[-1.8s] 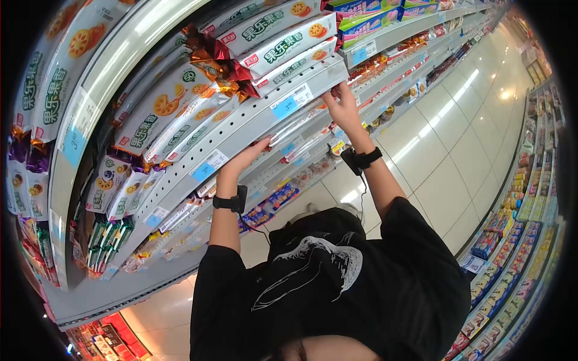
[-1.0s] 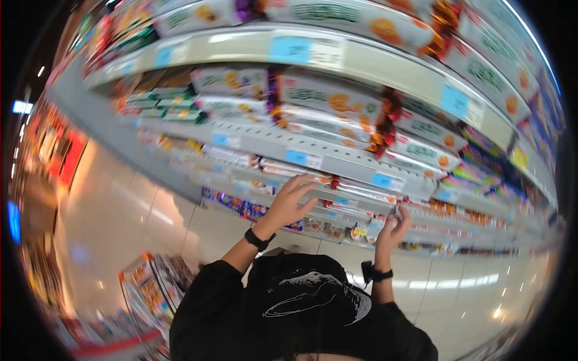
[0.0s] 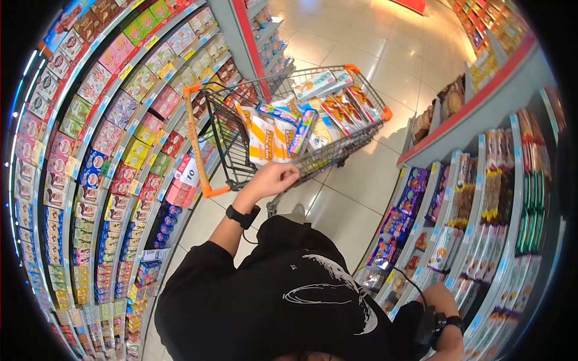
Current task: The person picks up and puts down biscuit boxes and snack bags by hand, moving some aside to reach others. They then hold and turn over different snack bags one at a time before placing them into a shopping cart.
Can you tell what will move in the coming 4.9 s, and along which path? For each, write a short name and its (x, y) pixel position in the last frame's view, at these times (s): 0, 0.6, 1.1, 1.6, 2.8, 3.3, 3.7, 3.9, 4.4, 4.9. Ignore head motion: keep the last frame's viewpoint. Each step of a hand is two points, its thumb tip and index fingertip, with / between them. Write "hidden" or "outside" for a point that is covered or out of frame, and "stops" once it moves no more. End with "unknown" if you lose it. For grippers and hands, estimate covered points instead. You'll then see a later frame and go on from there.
red and white biscuit stick pack: (338, 115) (338, 115) (338, 115) (337, 116) (329, 95) (319, 99) (311, 92) (311, 95) (314, 88) (326, 90)
red and white biscuit stick pack: (349, 110) (349, 110) (349, 110) (346, 110) (343, 91) (334, 90) (326, 83) (326, 86) (333, 85) (351, 91)
left hand: (296, 177)/(295, 176) (272, 135)/(270, 133) (313, 116)/(309, 116) (341, 117)/(334, 114) (330, 90)/(322, 84) (318, 91)/(325, 98) (309, 84)/(317, 89) (306, 88)/(315, 94) (314, 81)/(321, 86) (326, 83)/(335, 87)
right hand: (420, 288)/(423, 289) (450, 179)/(449, 162) (366, 80)/(363, 81) (348, 116)/(351, 113) (344, 97)/(343, 97) (339, 89)/(335, 95) (360, 106)/(367, 97) (361, 109)/(368, 93) (360, 91)/(367, 99) (365, 108)/(369, 103)

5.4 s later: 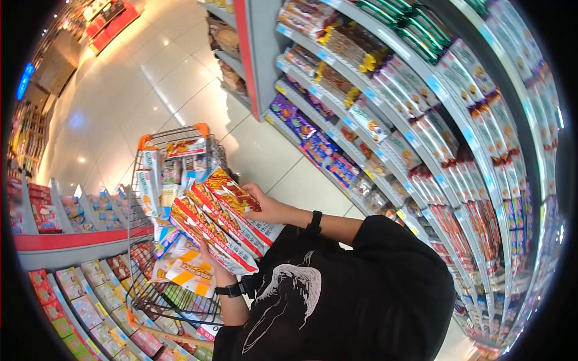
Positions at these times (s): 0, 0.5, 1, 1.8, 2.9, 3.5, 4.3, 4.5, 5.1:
red and white biscuit stick pack: (210, 236) (269, 221) (327, 210) (345, 225) (406, 304) (371, 331) (375, 337) (373, 336) (382, 340)
red and white biscuit stick pack: (228, 221) (293, 212) (346, 210) (364, 226) (416, 308) (381, 337) (382, 341) (381, 341) (390, 345)
red and white biscuit stick pack: (242, 204) (321, 201) (368, 208) (381, 227) (433, 314) (399, 345) (397, 350) (397, 350) (405, 358)
left hand: (199, 241)/(210, 224) (259, 224)/(275, 211) (322, 210)/(333, 206) (345, 225)/(353, 224) (405, 307)/(406, 303) (371, 334)/(373, 329) (375, 339)/(378, 335) (373, 339)/(375, 334) (382, 343)/(388, 335)
right hand: (244, 216)/(241, 190) (314, 215)/(322, 191) (357, 219)/(367, 198) (366, 240)/(377, 216) (420, 314)/(430, 300) (383, 347)/(396, 330) (382, 350)/(397, 337) (379, 351)/(394, 338) (380, 360)/(403, 345)

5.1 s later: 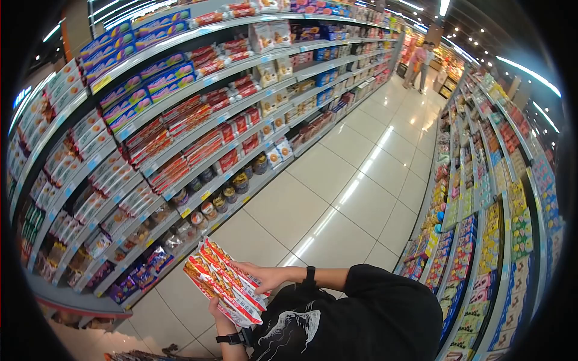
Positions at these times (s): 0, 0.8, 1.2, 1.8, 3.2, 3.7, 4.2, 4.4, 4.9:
red and white biscuit stick pack: (218, 292) (197, 204) (188, 180) (163, 171) (151, 177) (150, 170) (141, 169) (141, 168) (124, 190)
red and white biscuit stick pack: (228, 281) (209, 187) (198, 167) (170, 156) (157, 162) (155, 156) (151, 145) (154, 145) (145, 142)
red and white biscuit stick pack: (233, 269) (218, 135) (184, 121) (161, 126) (175, 108) (162, 104) stops
left hand: (214, 296)/(221, 280) (196, 206)/(202, 198) (187, 180)/(193, 178) (162, 172)/(168, 171) (150, 179)/(157, 177) (149, 171)/(156, 169) (139, 168)/(146, 164) (138, 169)/(144, 165) (121, 190)/(125, 186)
right hand: (257, 292)/(232, 261) (251, 164)/(235, 150) (209, 146)/(201, 140) (184, 146)/(180, 149) (188, 110)/(185, 119) (164, 142)/(165, 147) (156, 141)/(152, 140) (156, 139)/(156, 142) (150, 143)/(150, 147)

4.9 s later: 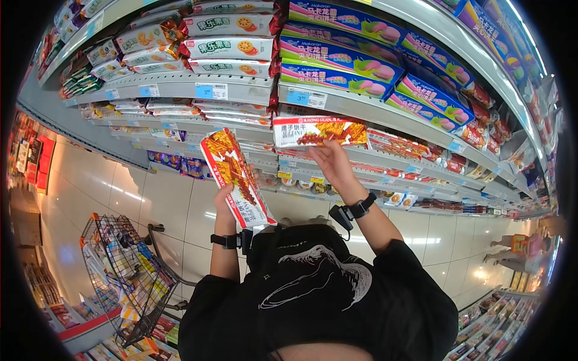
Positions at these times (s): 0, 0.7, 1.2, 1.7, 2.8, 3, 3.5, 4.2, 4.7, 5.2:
shopping cart with orange handle: (126, 275) (126, 275) (126, 275) (126, 275) (126, 275) (126, 275) (126, 275) (114, 284) (111, 282) (111, 276)
red and white biscuit stick pack: (235, 179) (255, 178) (294, 175) (327, 133) (329, 124) (329, 125) (316, 127) hidden hidden hidden
red and white biscuit stick pack: (321, 133) (317, 123) (336, 126) hidden hidden hidden hidden hidden hidden hidden
left hand: (231, 185)/(241, 161) (252, 181)/(260, 164) (284, 163)/(294, 155) (281, 136)/(285, 125) (298, 119)/(283, 99) (300, 119)/(287, 98) (290, 161)/(284, 143) (137, 270)/(128, 272) (127, 276)/(127, 283) (123, 266)/(125, 271)
right hand: (326, 141)/(321, 142) (326, 119)/(312, 126) (319, 144)/(313, 139) (366, 134)/(366, 134) (364, 116)/(362, 112) (368, 116)/(364, 113) (358, 141)/(357, 132) (144, 229)/(143, 229) (114, 243)/(115, 244) (113, 237)/(110, 238)

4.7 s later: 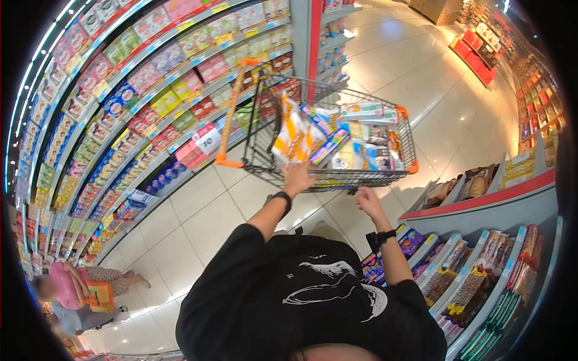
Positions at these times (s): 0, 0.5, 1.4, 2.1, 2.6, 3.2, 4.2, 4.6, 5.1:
shopping cart with orange handle: (325, 135) (329, 144) (334, 203) (336, 201) (337, 197) (335, 202) stops
red and white biscuit stick pack: (396, 150) (396, 150) (396, 150) (402, 175) (397, 178) (400, 182) (398, 178) (399, 192) (321, 207)
left hand: (313, 179)/(307, 167) (324, 193)/(319, 184) (355, 272)/(344, 252) (375, 247)/(367, 237) (391, 235)/(384, 230) (389, 211)/(384, 207) (381, 216)/(375, 213) (387, 209)/(380, 203) (334, 199)/(328, 194)
right hand: (357, 196)/(357, 192) (367, 183)/(370, 175) (384, 234)/(384, 222) (403, 188)/(411, 182) (400, 190)/(411, 183) (406, 186)/(407, 190) (395, 189)/(408, 181) (407, 196)/(407, 196) (366, 274)/(360, 272)

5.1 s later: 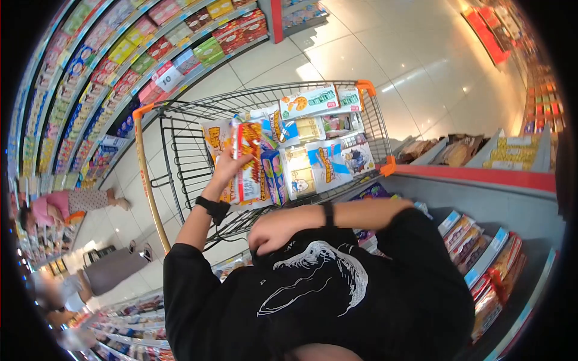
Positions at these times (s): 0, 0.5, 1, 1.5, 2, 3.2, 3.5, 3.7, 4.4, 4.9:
red and white biscuit stick pack: (247, 161) (251, 166) (254, 162) (260, 166) (264, 171) (244, 220) (264, 249) (267, 259) (266, 324) (214, 357)
left hand: (251, 157)/(248, 149) (249, 161)/(246, 152) (254, 159)/(249, 150) (257, 162)/(254, 152) (259, 164)/(256, 154) (245, 214)/(248, 198) (263, 248)/(270, 228) (267, 258)/(276, 240) (264, 287)/(269, 290) (262, 313)/(264, 306)
right hand: (262, 254)/(260, 248) (218, 311)/(216, 315) (230, 325)/(231, 329) (231, 325)/(233, 331) (232, 288)/(227, 294) (243, 224)/(256, 205) (263, 248)/(278, 231) (272, 254)/(281, 238) (258, 313)/(279, 312) (211, 343)/(224, 350)

